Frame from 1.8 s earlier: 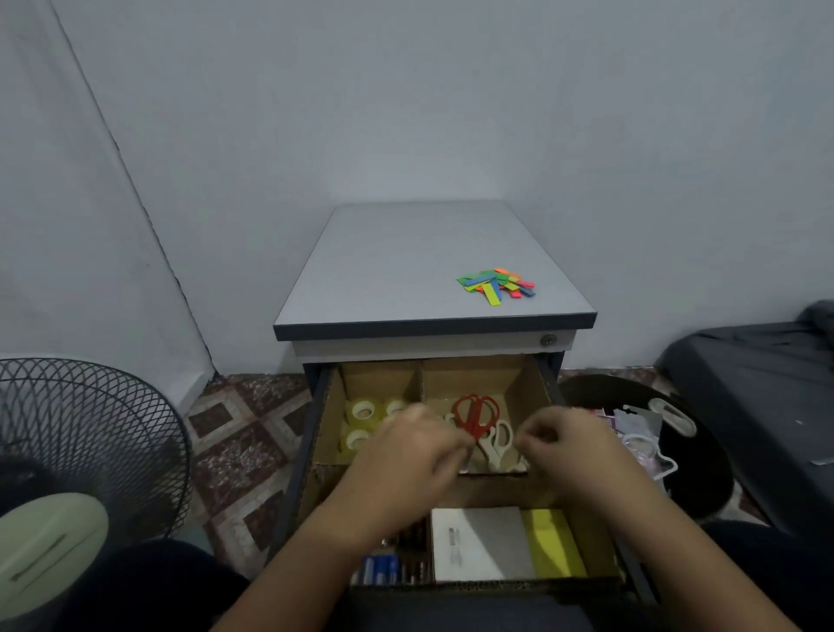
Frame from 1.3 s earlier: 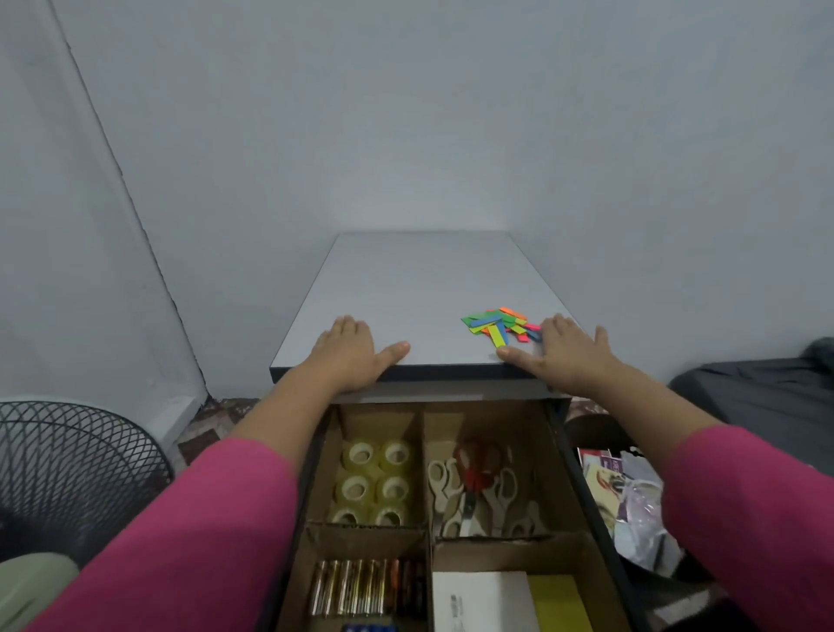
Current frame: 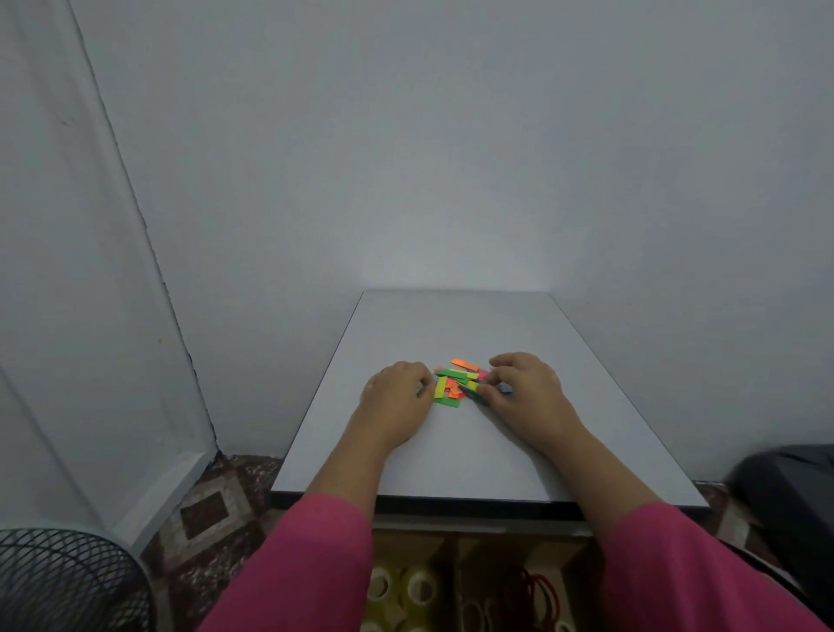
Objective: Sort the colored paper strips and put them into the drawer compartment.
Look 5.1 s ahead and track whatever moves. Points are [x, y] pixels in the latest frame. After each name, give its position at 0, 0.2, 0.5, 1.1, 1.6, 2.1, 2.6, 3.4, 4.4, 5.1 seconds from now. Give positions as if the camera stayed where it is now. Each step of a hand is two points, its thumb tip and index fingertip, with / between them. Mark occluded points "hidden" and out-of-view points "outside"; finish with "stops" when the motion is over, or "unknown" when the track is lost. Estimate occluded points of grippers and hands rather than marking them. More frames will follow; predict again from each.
yellow paper strip: [472, 386] [464, 390] [467, 388] [471, 387] [469, 432] stops
small bunch of yellow paper strips: [440, 387] [441, 386] [438, 381] [427, 379] [436, 380] [465, 422] stops
left hand: [429, 382]/[430, 386] [431, 384]/[434, 379] [437, 379]/[429, 389] [410, 366]/[411, 371] [417, 367]/[421, 363] [437, 372]/[447, 359] [455, 363]/[460, 360] [448, 362]/[446, 361] [456, 374]/[462, 370] [400, 364]/[427, 353]
right hand: [479, 384]/[481, 382] [474, 391]/[479, 388] [482, 393]/[483, 394] [484, 385]/[487, 388] [481, 419]/[478, 424] [480, 380]/[478, 379] [502, 372]/[505, 383] [497, 378]/[496, 382] [506, 378]/[496, 374] [516, 373]/[504, 369]

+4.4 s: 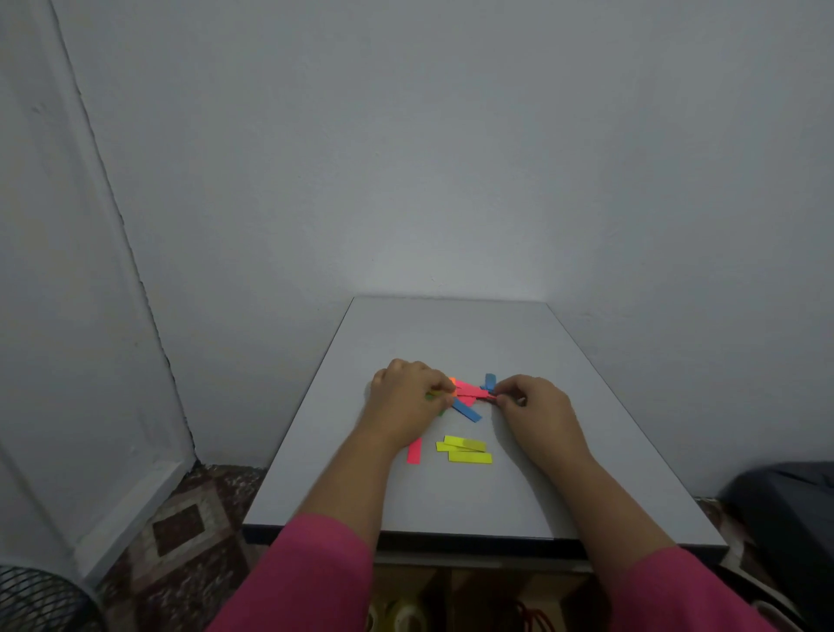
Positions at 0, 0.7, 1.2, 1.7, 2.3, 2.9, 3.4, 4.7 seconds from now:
left hand: [451, 390]/[458, 385] [391, 377]/[421, 366] [426, 370]/[432, 366] [466, 425]/[468, 420] [412, 387]/[432, 378] [427, 420]/[426, 416] [386, 391]/[422, 379] [454, 434]/[450, 433]
right hand: [504, 395]/[494, 390] [515, 390]/[502, 385] [515, 386]/[502, 385] [481, 401]/[478, 387] [515, 379]/[502, 373] [535, 369]/[517, 363] [496, 397]/[473, 387] [478, 444]/[480, 432]

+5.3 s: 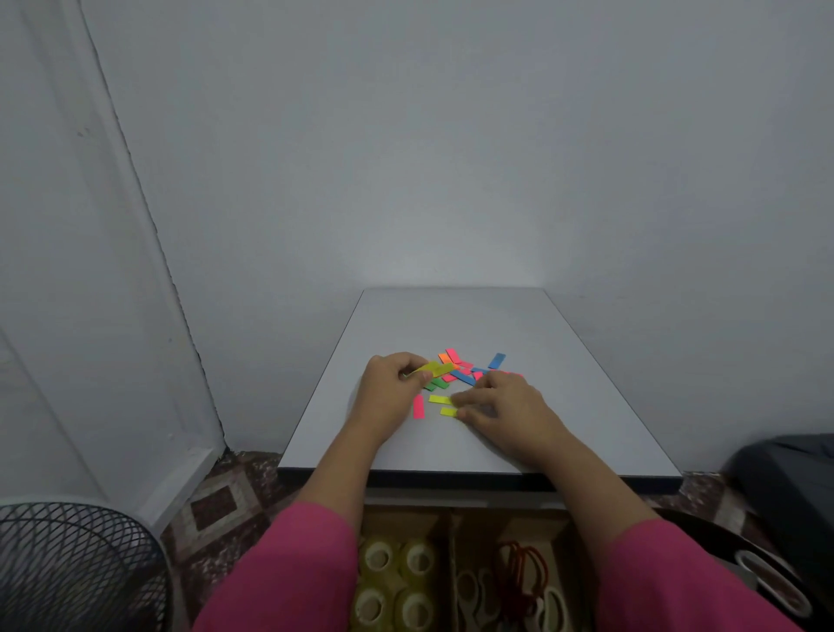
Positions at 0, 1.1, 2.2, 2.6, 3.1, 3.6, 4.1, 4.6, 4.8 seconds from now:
yellow paper strip: [451, 412] [455, 408] outside outside outside outside hidden hidden hidden
small bunch of yellow paper strips: [434, 370] [435, 368] [492, 621] outside outside outside outside hidden hidden
left hand: [426, 371]/[432, 372] [424, 370]/[428, 370] outside outside outside outside outside outside outside
right hand: [455, 403]/[449, 390] [458, 402]/[462, 401] outside outside outside outside outside outside outside

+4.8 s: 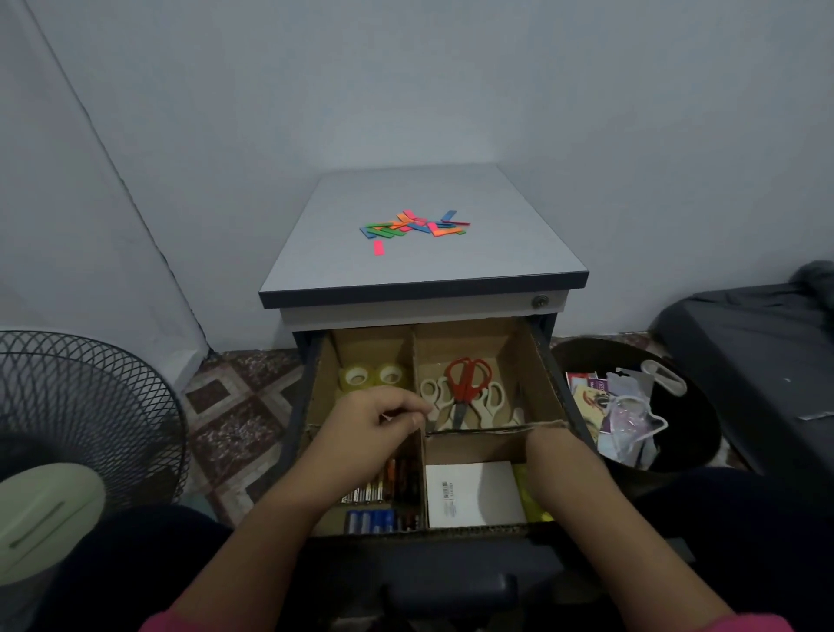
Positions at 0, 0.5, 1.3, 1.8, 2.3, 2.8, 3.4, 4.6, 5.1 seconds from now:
yellow paper strip: hidden [484, 488] [434, 482] stops
small bunch of yellow paper strips: hidden hidden hidden hidden hidden [538, 501] [485, 501] [453, 482] [449, 482]
left hand: [421, 412]/[441, 403] [414, 434]/[430, 422] [416, 447]/[429, 433] stops
right hand: [535, 463]/[530, 464] [500, 492]/[485, 468] [451, 474]/[441, 464] [523, 463]/[519, 465] [539, 467]/[533, 468] [541, 454]/[534, 467] [503, 508]/[489, 468] [456, 486]/[442, 468] [451, 485]/[446, 469]

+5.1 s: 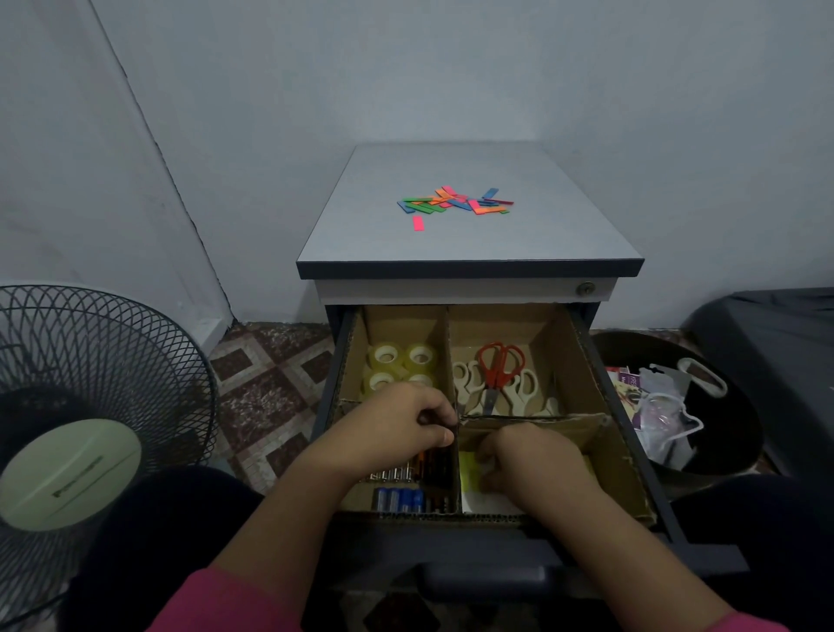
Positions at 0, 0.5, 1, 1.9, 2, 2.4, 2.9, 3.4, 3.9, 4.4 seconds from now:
right hand: [482, 471]/[476, 454] [482, 469]/[477, 451] [567, 457]/[563, 456] [527, 492]/[509, 459] [517, 492]/[498, 455] [504, 486]/[493, 454] [491, 481]/[481, 448] [490, 478]/[489, 459] [515, 465]/[512, 456] [569, 464]/[563, 460]

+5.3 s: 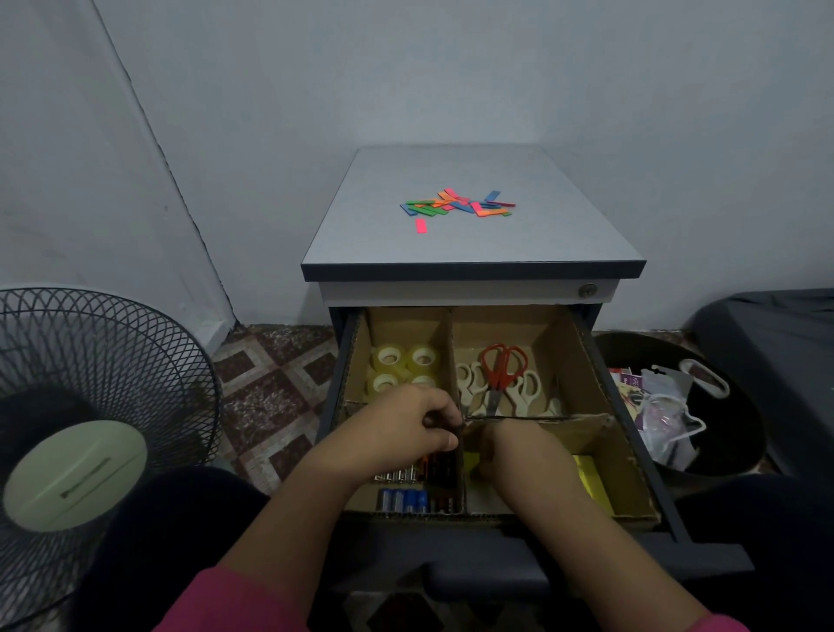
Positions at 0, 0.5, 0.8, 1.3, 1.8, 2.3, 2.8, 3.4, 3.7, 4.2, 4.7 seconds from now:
left hand: [458, 438]/[467, 425] [458, 438]/[467, 423] [458, 438]/[467, 422] [459, 440]/[467, 422] [459, 439]/[468, 423] [460, 441]/[469, 424] [459, 440]/[467, 425] [457, 435]/[466, 422] [462, 399]/[472, 401] [436, 239]/[446, 233] [429, 210]/[419, 223]
right hand: [485, 461]/[481, 457] [476, 483]/[468, 457] [496, 493]/[478, 449] [488, 485]/[480, 455] [492, 481]/[485, 452] [476, 485]/[495, 461] [475, 480]/[493, 458] [476, 467]/[492, 458] [481, 402]/[480, 407] [474, 247]/[470, 243] [507, 204]/[503, 207]

